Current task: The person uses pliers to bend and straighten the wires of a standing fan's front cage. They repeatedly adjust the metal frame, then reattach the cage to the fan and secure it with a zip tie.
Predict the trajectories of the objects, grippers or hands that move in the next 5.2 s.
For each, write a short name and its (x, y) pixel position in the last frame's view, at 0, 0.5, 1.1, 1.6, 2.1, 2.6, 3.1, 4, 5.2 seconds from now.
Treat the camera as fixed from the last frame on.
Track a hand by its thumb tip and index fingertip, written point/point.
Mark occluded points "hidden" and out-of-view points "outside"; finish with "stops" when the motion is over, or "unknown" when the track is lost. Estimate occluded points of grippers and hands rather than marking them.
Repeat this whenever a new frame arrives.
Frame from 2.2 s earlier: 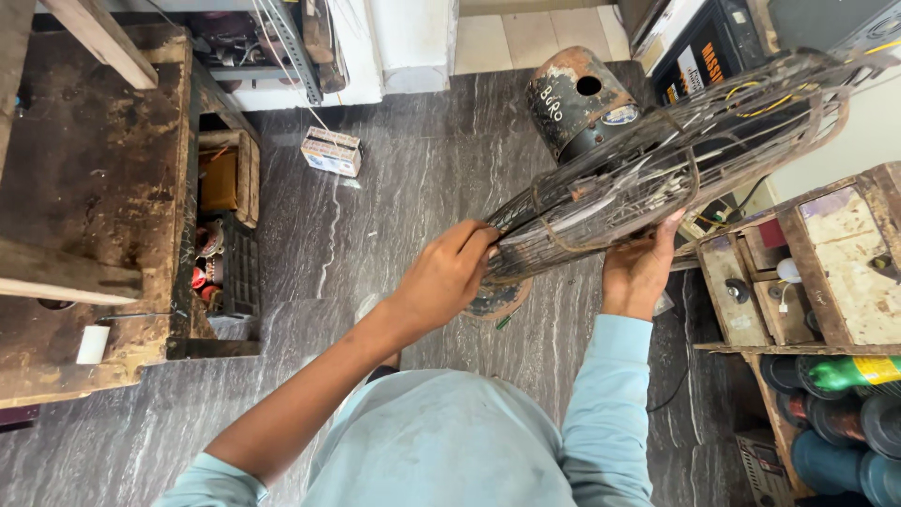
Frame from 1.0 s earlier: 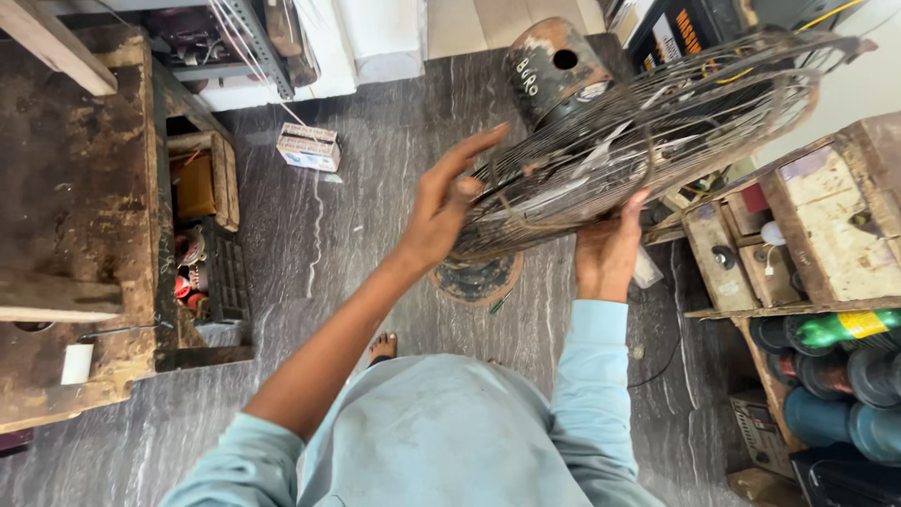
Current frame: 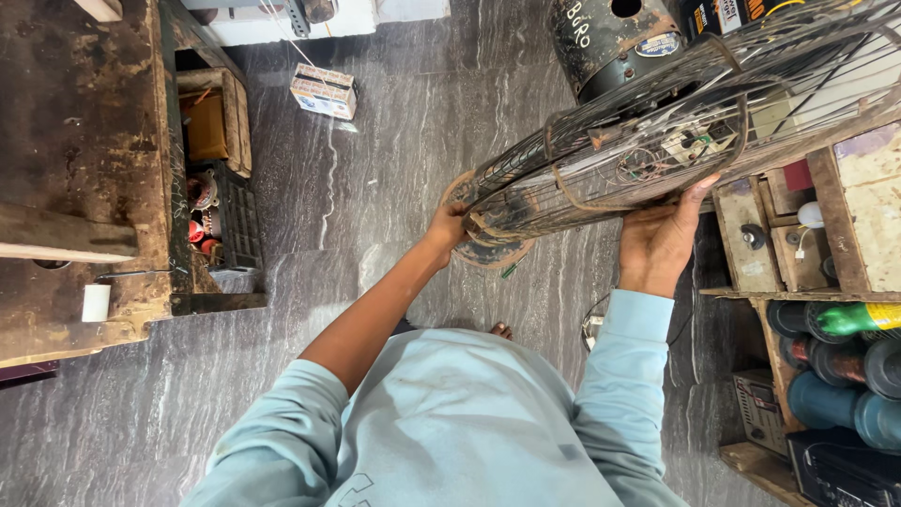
round wire fan cage: (683, 130) (683, 130) (671, 126) (691, 121) (707, 114) (686, 121) (679, 123) (700, 116) (730, 108)
left hand: (475, 215)/(481, 213) (467, 231)/(473, 213) (454, 232)/(449, 189) (490, 192)/(488, 170) (499, 179)/(499, 164) (497, 185)/(502, 171) (497, 185)/(502, 171) (508, 189)/(508, 171) (616, 139)/(593, 130)
right hand: (711, 187)/(691, 157) (707, 182)/(689, 152) (712, 172)/(687, 141) (723, 175)/(701, 138) (738, 167)/(717, 132) (744, 174)/(728, 132) (740, 170)/(726, 132) (726, 169)/(708, 129) (722, 163)/(693, 136)

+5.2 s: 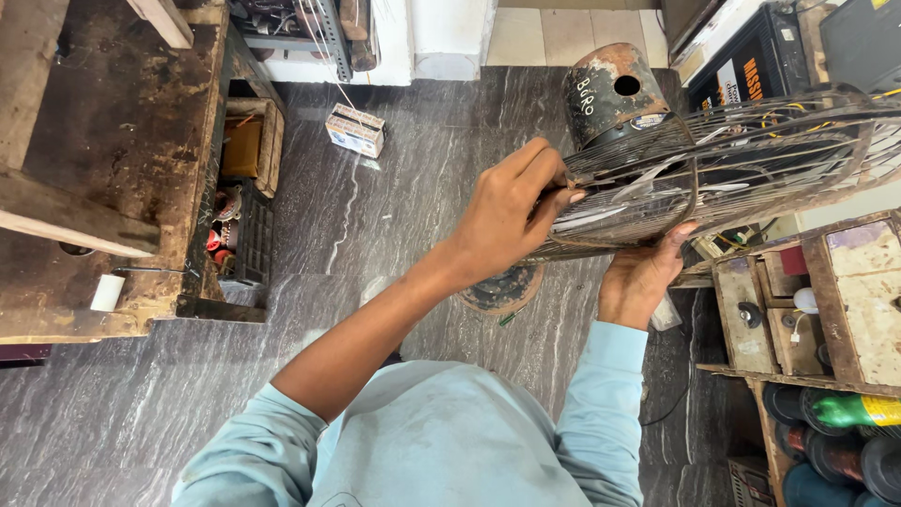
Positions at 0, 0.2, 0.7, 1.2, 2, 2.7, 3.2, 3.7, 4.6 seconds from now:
round wire fan cage: (690, 180) (691, 181) (694, 182) (691, 182) (684, 174) (700, 191) (670, 167) (670, 186) (667, 188)
left hand: (575, 192)/(555, 181) (576, 191)/(576, 169) (574, 182)/(570, 170) (578, 189)/(568, 178) (560, 174)/(559, 166) (543, 181)/(550, 166) (542, 179)/(546, 164) (547, 180)/(551, 162) (553, 170)/(553, 154)
right hand: (691, 231)/(674, 205) (691, 234)/(671, 202) (690, 234)/(678, 208) (690, 237)/(683, 209) (687, 227)/(668, 204) (573, 165)/(555, 132) (613, 184)/(565, 153) (604, 197)/(553, 155) (612, 172)/(573, 151)

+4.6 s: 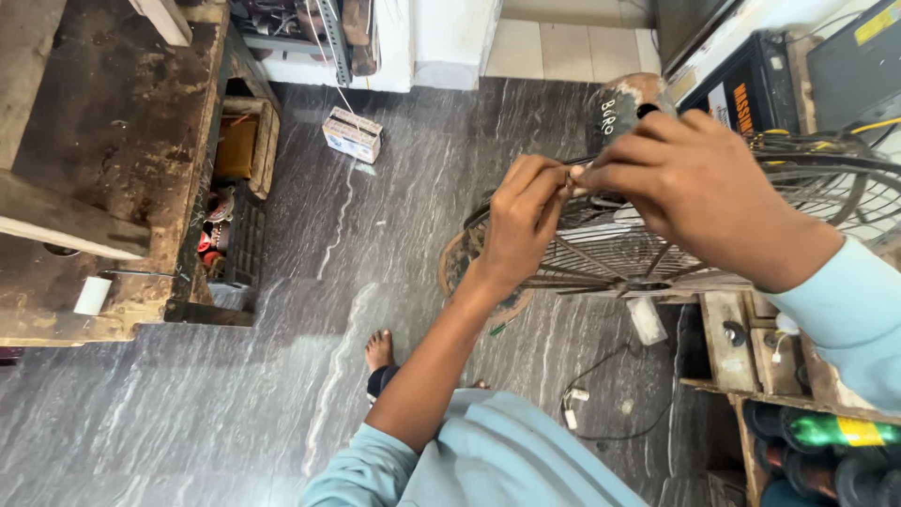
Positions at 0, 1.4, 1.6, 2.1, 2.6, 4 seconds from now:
round wire fan cage: (676, 218) (693, 225) (680, 227) (689, 222) stops
left hand: (565, 193)/(566, 177) (547, 204)/(559, 195) (559, 203)/(557, 205) (562, 206)/(557, 211) (571, 240)/(571, 227) (717, 189)/(673, 161)
right hand: (623, 199)/(587, 177) (617, 264)/(771, 265) (682, 271)/(753, 273) (669, 259)/(767, 257) (719, 260)/(764, 262) (735, 255)/(742, 255)

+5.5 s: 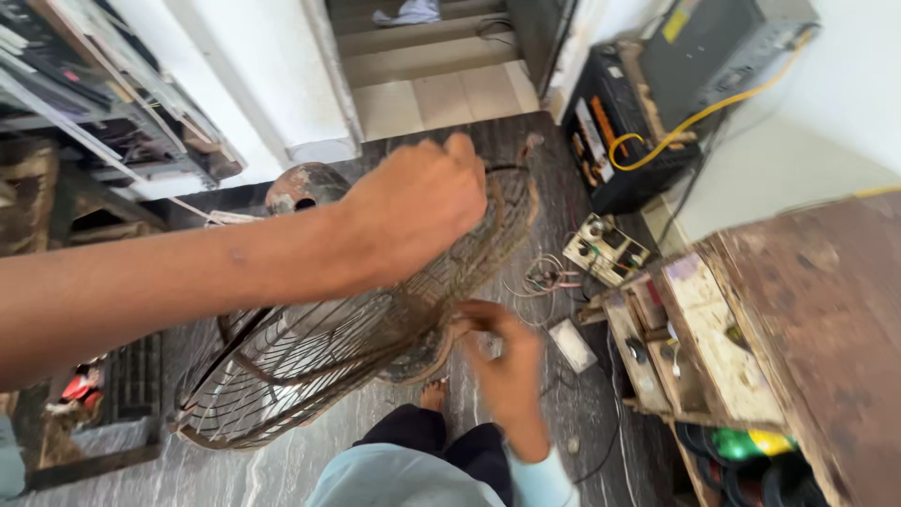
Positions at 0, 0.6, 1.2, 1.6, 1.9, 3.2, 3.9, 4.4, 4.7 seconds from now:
round wire fan cage: (366, 310) (402, 270) (407, 264) (403, 281) (404, 291) (346, 286) (330, 288) (329, 290) (338, 289)
left hand: (420, 211)/(435, 180) (408, 195)/(404, 174) (414, 193)/(413, 163) (422, 186)/(411, 159) (417, 189)/(410, 167) (465, 227)/(465, 199) (479, 243)/(474, 229) (484, 252)/(479, 228) (490, 252)/(482, 232)
right hand: (461, 333)/(462, 300) (504, 168)/(495, 156) (473, 233)/(483, 169) (475, 231)/(477, 166) (484, 194)/(491, 108) (492, 210)/(501, 207) (493, 232)/(501, 231) (515, 229)/(511, 215) (531, 229)/(503, 225)

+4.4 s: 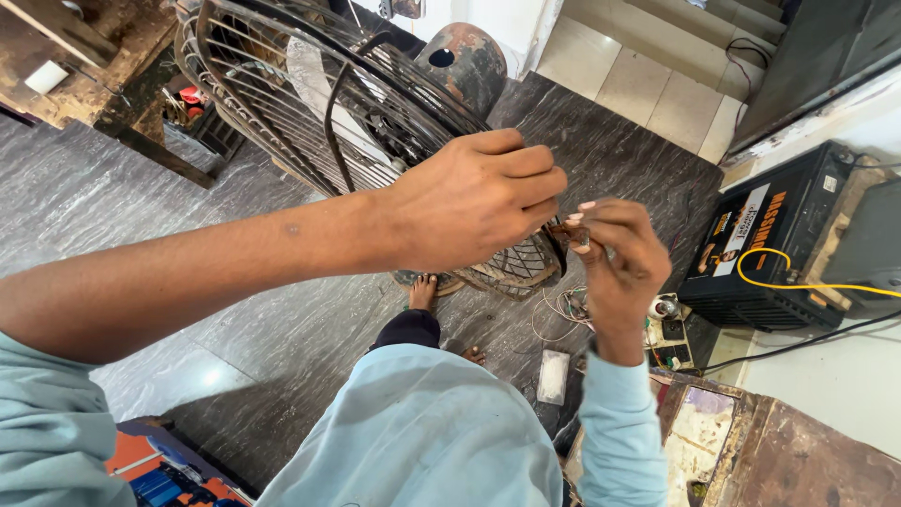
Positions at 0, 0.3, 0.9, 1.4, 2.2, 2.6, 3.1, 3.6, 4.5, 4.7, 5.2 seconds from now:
left hand: (519, 230)/(536, 205) (526, 235)/(535, 212) (520, 233)/(531, 211) (520, 238)/(531, 217) (519, 241)/(535, 221) (519, 237)/(534, 212) (508, 229)/(522, 204) (519, 214)/(529, 166) (543, 252)/(530, 188) (541, 245)/(532, 181) (520, 211)/(530, 177)
right hand: (569, 237)/(579, 223) (582, 249)/(564, 226) (600, 260)/(595, 236) (594, 267)/(586, 245) (541, 233)/(549, 210) (578, 239)/(564, 205) (557, 224)/(552, 190) (540, 246)/(552, 204) (559, 241)/(567, 242) (567, 229)/(576, 242) (562, 228)/(578, 228)

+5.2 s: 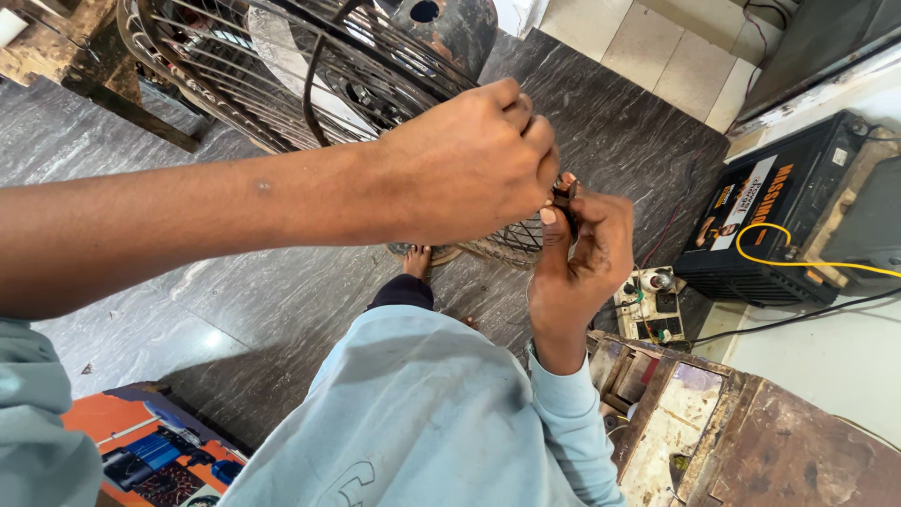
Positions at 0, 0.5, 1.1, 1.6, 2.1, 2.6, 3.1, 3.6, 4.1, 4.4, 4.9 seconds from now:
round wire fan cage: (345, 101) (341, 99) (329, 108) (331, 109) (337, 94) (339, 100) (343, 88) (339, 92) (343, 94) (344, 102) (340, 84)
left hand: (504, 185)/(514, 147) (516, 192)/(536, 153) (443, 178)/(447, 123) (474, 191)/(474, 165) (466, 190)/(477, 163) (457, 199)/(478, 168) (500, 207)/(510, 179) (503, 211)/(509, 187) (517, 205)/(523, 182) (522, 200)/(520, 175) (519, 231)/(527, 201)
right hand: (550, 203)/(567, 203) (542, 198)/(559, 195) (526, 213)/(551, 208) (519, 213)/(544, 216) (515, 217)/(546, 228) (514, 218)/(546, 231) (520, 214)/(548, 204) (525, 229)/(556, 214) (552, 212)/(566, 227) (555, 212)/(577, 220) (542, 218)/(561, 231)

